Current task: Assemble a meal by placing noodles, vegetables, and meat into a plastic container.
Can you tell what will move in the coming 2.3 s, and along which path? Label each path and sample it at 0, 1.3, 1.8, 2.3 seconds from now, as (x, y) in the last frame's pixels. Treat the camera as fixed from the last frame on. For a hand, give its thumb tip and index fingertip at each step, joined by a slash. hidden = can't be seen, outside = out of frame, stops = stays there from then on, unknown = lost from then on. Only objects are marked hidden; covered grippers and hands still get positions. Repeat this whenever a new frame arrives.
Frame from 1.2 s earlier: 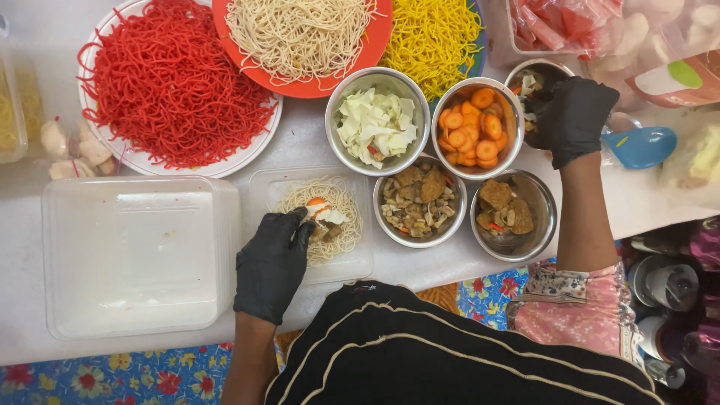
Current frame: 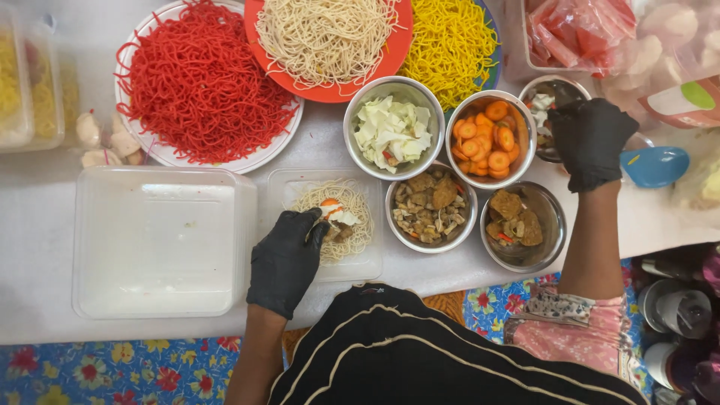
small red chili piece: hidden (369, 235) (347, 244) (332, 236)
left hand: (322, 228)/(319, 214) (343, 242)/(340, 228) (344, 245)/(346, 232) (326, 240)/(324, 236)
right hand: (560, 112)/(565, 113) (370, 244)/(374, 245) (356, 245)/(358, 244) (396, 236)/(399, 232)

